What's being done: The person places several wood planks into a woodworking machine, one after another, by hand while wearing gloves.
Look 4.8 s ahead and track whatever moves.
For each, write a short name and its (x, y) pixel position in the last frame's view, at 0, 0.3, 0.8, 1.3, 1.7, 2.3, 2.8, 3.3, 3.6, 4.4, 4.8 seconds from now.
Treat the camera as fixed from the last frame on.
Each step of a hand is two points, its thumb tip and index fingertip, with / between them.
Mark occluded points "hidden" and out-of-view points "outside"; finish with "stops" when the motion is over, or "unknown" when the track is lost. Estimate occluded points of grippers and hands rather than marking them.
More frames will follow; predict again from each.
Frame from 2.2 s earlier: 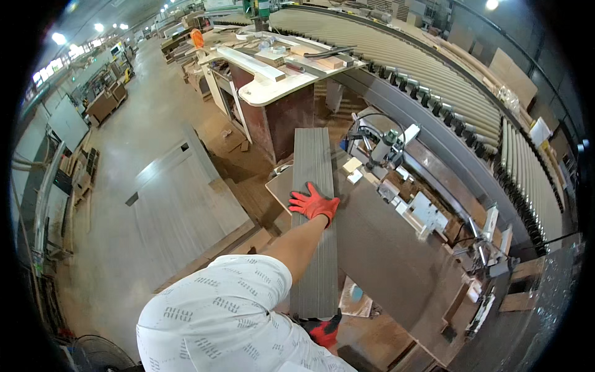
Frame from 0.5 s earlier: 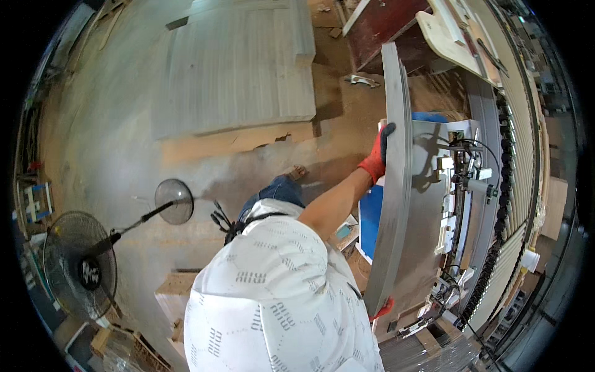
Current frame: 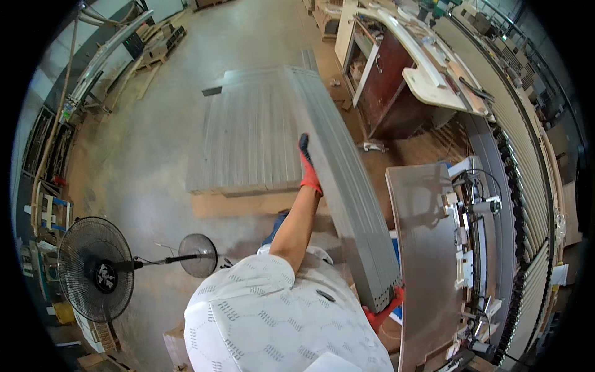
bundle of grey wood planks: (339, 177) (307, 134) (294, 87) (302, 62) (302, 69) (307, 79) (305, 89) (305, 87) (302, 82) (329, 90) hidden
right hand: (356, 307)/(397, 287) (357, 277)/(399, 251) (320, 220)/(345, 204) (302, 139)/(316, 139) (306, 140)/(314, 142) (327, 147)/(324, 147) (309, 136)/(321, 130) (312, 136)/(322, 133) (339, 159)/(329, 160) (315, 282)/(311, 282) (303, 312)/(299, 307)

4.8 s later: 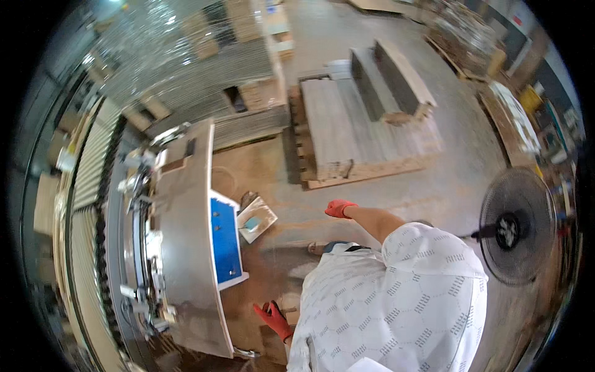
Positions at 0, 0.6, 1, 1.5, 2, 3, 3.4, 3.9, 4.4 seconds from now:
bundle of grey wood planks: (400, 76) (400, 76) (400, 76) (400, 76) (400, 76) (407, 81) (410, 86) (426, 106) (424, 106)
left hand: (274, 304)/(256, 303) (309, 249)/(305, 234) (367, 226)/(363, 215) (428, 157)/(427, 162) (432, 113)/(427, 121) (424, 116)/(423, 118) (420, 126)/(421, 130) (414, 80)/(418, 89) (410, 88)/(413, 94)
right hand: (328, 211)/(333, 214) (389, 294)/(392, 295) (408, 237)/(407, 240) (440, 223)/(436, 225) (444, 211)/(441, 213) (430, 121)/(433, 127) (434, 130)/(436, 131) (445, 180)/(452, 177) (466, 171)/(467, 169)

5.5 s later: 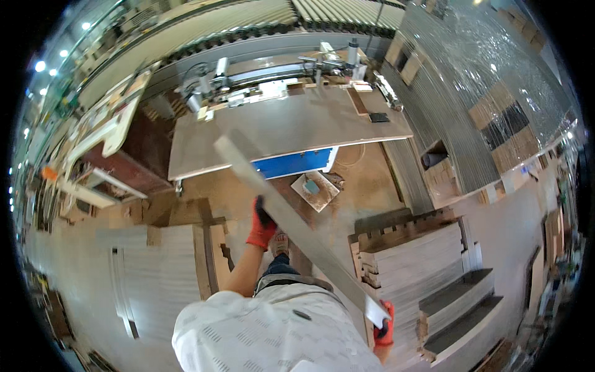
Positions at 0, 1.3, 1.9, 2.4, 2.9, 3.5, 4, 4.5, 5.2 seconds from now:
bundle of grey wood planks: (297, 232) (313, 116) (284, 135) (280, 142) (290, 132) (305, 118) (305, 136) (303, 142) (310, 140)
left hand: (255, 197)/(269, 191) (243, 146)/(249, 148) (196, 133)/(209, 129) (196, 154)/(210, 148) (195, 141)/(199, 136) (277, 132)/(276, 120) (265, 103)/(264, 92) (266, 106)/(265, 97) (268, 105)/(264, 97)
right hand: (387, 320)/(385, 303) (384, 123)/(375, 123) (401, 122)/(394, 121) (395, 111)/(388, 109) (409, 128)/(403, 127) (376, 142)/(383, 144) stops

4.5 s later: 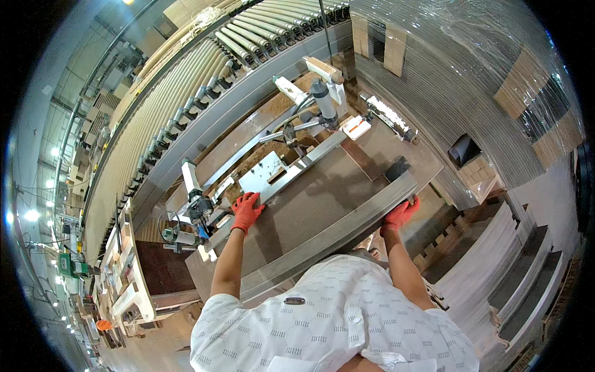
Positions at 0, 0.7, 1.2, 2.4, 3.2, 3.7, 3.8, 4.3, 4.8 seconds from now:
bundle of grey wood planks: (325, 241) (331, 241) (340, 231) (266, 276) (316, 266) (316, 269) (316, 270) (321, 264) (318, 265)
grey wood plank: (276, 188) (277, 185) (291, 177) (267, 195) (281, 194) (286, 191) (287, 193) (288, 190) (286, 188)
left hand: (264, 207)/(258, 195) (266, 203)/(257, 194) (277, 195)/(267, 193) (292, 190)/(274, 183) (293, 193)/(276, 187) (287, 200)/(274, 192) (289, 201)/(277, 192) (285, 201)/(275, 191) (283, 201)/(275, 190)
right hand: (407, 202)/(415, 196) (405, 203)/(414, 196) (406, 206)/(416, 200) (319, 259)/(309, 239) (326, 271)/(318, 254) (324, 274)/(318, 259) (325, 276)/(320, 261) (323, 273)/(316, 259) (322, 274)/(315, 259)

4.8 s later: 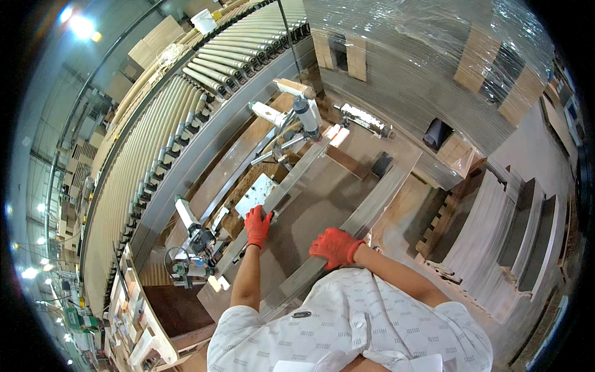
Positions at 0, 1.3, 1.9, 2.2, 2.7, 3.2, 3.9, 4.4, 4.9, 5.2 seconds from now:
grey wood plank: (271, 203) (291, 243) stops
grey wood plank: hidden (270, 218) (271, 206) (268, 208) (267, 210) (267, 209) (265, 211) (264, 213) (268, 212) (269, 209)
left hand: (272, 214)/(262, 207) (272, 232)/(261, 223) (274, 216)/(262, 210) (276, 212)/(261, 210) (277, 214)/(262, 212) (277, 211)/(262, 211) (279, 209)/(264, 209) (281, 209)/(265, 209) (277, 215)/(264, 208) (276, 214)/(265, 208)
right hand: (327, 266)/(317, 254) (322, 238)/(317, 227) (322, 246)/(322, 232) (334, 259)/(326, 241) (340, 256)/(328, 241) (340, 254)/(329, 240) (342, 250)/(332, 239) (341, 248)/(330, 236) (329, 246)/(329, 240) (338, 251)/(327, 239)

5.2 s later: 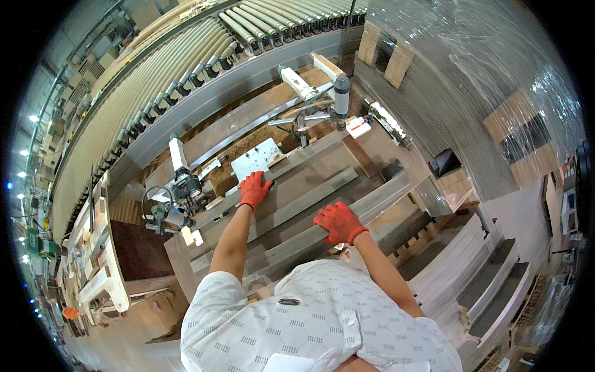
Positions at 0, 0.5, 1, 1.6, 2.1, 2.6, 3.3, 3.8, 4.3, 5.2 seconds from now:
grey wood plank: (269, 176) (274, 177) (279, 218) stops
grey wood plank: hidden hidden hidden (292, 211) (265, 180) (266, 177) (269, 174) (266, 175) (261, 181) (265, 178)
left hand: (271, 183)/(262, 173) (273, 188)/(266, 176) (268, 233)/(265, 217) (288, 230)/(277, 210) (262, 193)/(255, 182) (262, 189)/(253, 178) (275, 180)/(263, 170) (278, 178)/(260, 172) (283, 176)/(264, 169) (285, 174)/(268, 166)
right hand: (326, 238)/(320, 223) (325, 240)/(318, 223) (323, 243)/(317, 224) (311, 219)/(308, 198) (317, 226)/(320, 211) (318, 226)/(322, 214) (319, 244)/(318, 222) (324, 240)/(319, 222) (327, 239)/(322, 221) (325, 233)/(320, 214)

